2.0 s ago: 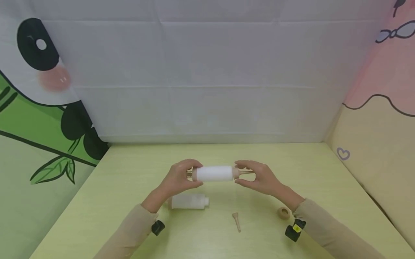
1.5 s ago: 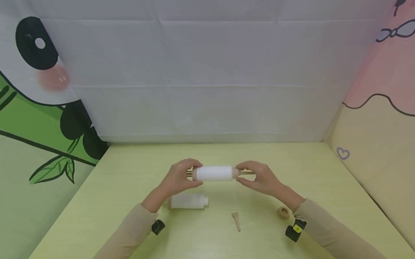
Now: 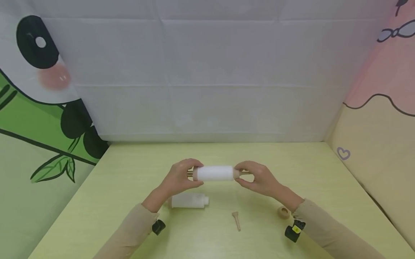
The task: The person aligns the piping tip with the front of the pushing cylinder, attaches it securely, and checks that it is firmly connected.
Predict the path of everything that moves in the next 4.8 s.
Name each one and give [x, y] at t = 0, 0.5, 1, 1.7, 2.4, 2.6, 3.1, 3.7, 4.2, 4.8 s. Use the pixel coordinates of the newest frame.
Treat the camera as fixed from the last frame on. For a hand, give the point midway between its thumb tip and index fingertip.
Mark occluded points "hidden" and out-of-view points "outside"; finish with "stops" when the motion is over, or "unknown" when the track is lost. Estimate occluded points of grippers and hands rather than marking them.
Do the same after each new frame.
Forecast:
white piping syringe with ring handles: [215, 173] [216, 174] [216, 176] [214, 173] [196, 169] [191, 171] [188, 173] stops
left hand: [197, 175] [198, 175] [198, 177] [195, 175] [179, 170] [175, 171] [173, 173] [172, 175] [172, 176] [174, 169]
right hand: [229, 175] [230, 175] [232, 178] [230, 175] [237, 174] [237, 174] [237, 176] stops

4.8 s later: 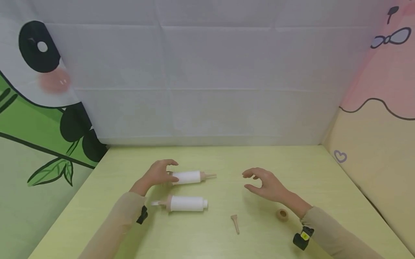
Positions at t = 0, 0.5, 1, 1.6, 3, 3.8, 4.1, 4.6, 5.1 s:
long beige piping tip: [235, 224] [235, 224] [235, 224] [235, 224] [236, 224] [235, 222] [235, 218] [234, 217] [228, 194]
beige coupler ring: [282, 215] [282, 215] [282, 215] [282, 215] [282, 215] [282, 214] [282, 214] [281, 213] [265, 196]
left hand: [173, 172] [190, 172] [213, 185] [223, 198] [229, 217] [229, 212] [228, 207] [227, 205] [220, 186]

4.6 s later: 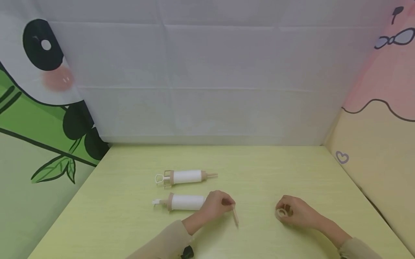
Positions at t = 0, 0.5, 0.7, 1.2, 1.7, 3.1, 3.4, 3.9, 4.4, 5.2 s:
long beige piping tip: [235, 217] [228, 193] [224, 185] [218, 172] [218, 169] [227, 174] [229, 174] [231, 175] [232, 177] [237, 176]
beige coupler ring: [281, 213] [266, 196] [254, 186] [238, 177] [231, 176] [224, 174] [223, 174] [223, 173] [226, 173] [230, 173]
left hand: [228, 204] [221, 185] [217, 178] [210, 166] [208, 163] [214, 170] [214, 171] [215, 173] [216, 174] [207, 174]
right hand: [271, 213] [256, 196] [247, 187] [231, 178] [224, 176] [218, 174] [217, 174] [217, 173] [219, 174] [224, 173]

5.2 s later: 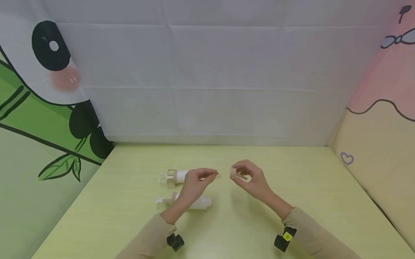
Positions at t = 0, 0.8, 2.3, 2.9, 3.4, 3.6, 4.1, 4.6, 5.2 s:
white piping syringe cylinder: [195, 203] [195, 203] [191, 204] [192, 197] [201, 187] [204, 186] stops
long beige piping tip: [240, 176] [247, 178] [248, 183] [248, 185] [245, 186] [243, 185] [238, 186] stops
beige coupler ring: [233, 173] [239, 175] [241, 180] [240, 182] [237, 183] [234, 184] [228, 186] stops
left hand: [211, 174] [187, 188] [177, 204] [176, 197] [185, 188] [188, 187] stops
right hand: [227, 173] [233, 174] [234, 180] [233, 181] [230, 183] [228, 183] [223, 186] stops

